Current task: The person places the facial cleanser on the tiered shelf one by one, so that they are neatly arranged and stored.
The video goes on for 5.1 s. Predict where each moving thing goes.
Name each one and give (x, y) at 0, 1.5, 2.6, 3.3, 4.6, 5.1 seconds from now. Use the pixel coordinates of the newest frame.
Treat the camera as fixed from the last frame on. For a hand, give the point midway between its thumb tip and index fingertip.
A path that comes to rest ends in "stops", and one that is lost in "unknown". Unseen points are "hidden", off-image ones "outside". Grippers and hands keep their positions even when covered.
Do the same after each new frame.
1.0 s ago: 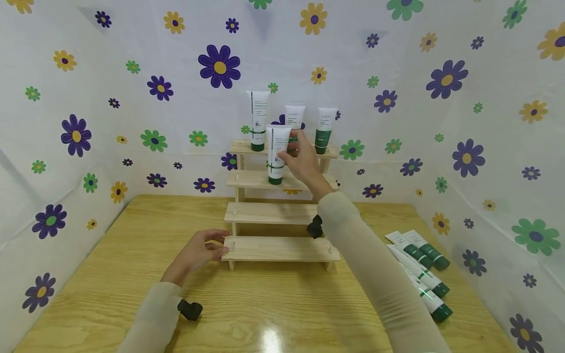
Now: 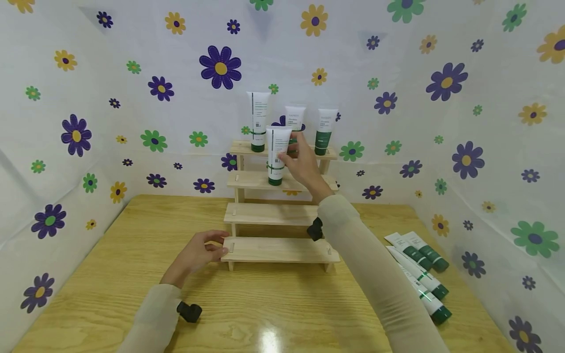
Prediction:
right hand: (283, 146) (281, 145) (285, 148) (333, 175) (384, 255) (385, 264)

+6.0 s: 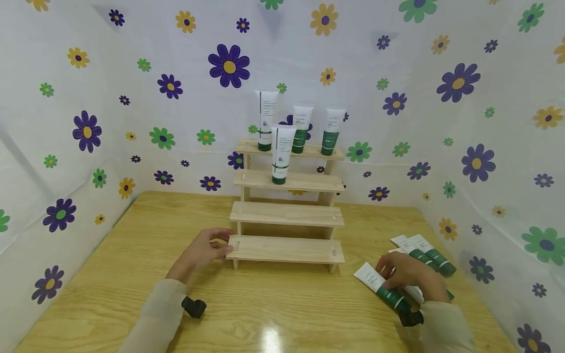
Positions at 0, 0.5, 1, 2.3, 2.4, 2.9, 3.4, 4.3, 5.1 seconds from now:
small white and green tube: (381, 287) (379, 289) (377, 279) (345, 189) (343, 183) (331, 171) (322, 165) (315, 163) (316, 163)
right hand: (380, 275) (379, 282) (374, 272) (347, 187) (346, 181) (336, 168) (327, 163) (321, 162) (359, 181)

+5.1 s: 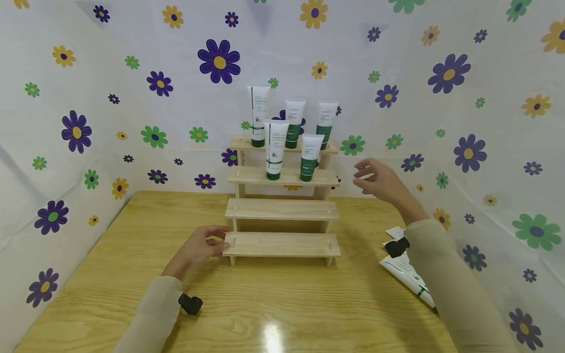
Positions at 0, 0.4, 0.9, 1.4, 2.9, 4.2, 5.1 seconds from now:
large white tube with green cap: (412, 282) (412, 282) (412, 282) (412, 282) (400, 284) (377, 242) (362, 231)
right hand: (353, 175) (381, 208) (392, 237) (406, 264) (402, 275) (380, 236) (366, 222)

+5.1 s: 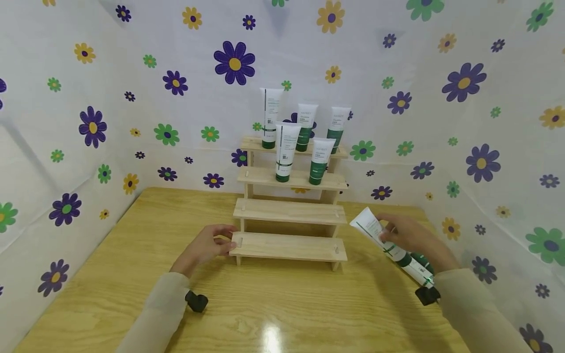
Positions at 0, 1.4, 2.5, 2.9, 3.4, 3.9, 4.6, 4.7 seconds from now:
large white tube with green cap: (381, 237) (344, 201) (315, 191) (306, 190) (294, 188) (286, 187) stops
right hand: (374, 228) (346, 192) (320, 184) (311, 184) (299, 181) (292, 180) (294, 182) (298, 182)

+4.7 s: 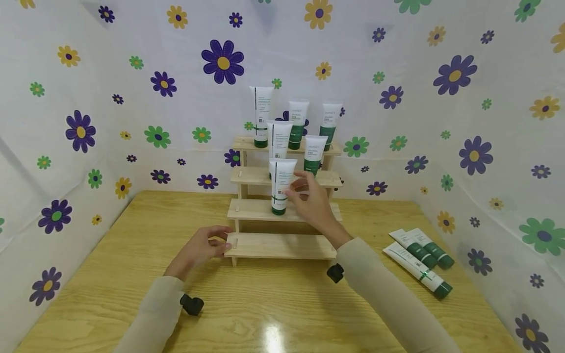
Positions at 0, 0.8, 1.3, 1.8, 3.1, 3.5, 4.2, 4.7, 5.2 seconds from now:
large white tube with green cap: (417, 270) (417, 270) (417, 270) (417, 270) (415, 270) (413, 270) (401, 254) (381, 237) (370, 222)
right hand: (292, 181) (365, 219) (393, 245) (405, 253) (411, 262) (408, 264) (397, 250) (379, 235) (367, 220)

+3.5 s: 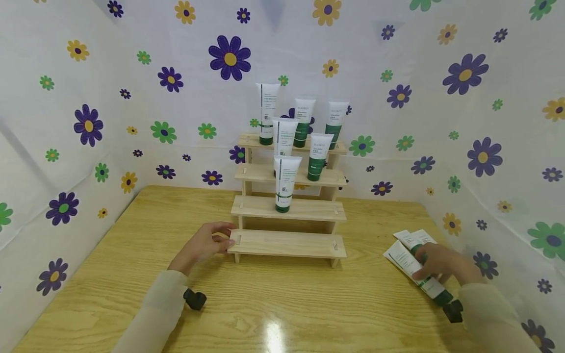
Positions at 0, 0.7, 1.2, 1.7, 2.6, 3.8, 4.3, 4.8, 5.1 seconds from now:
large white tube with green cap: (418, 272) (405, 255) (386, 237) (375, 222) (346, 193) (322, 186) stops
right hand: (412, 265) (401, 251) (383, 235) (371, 219) (346, 193) (323, 185) stops

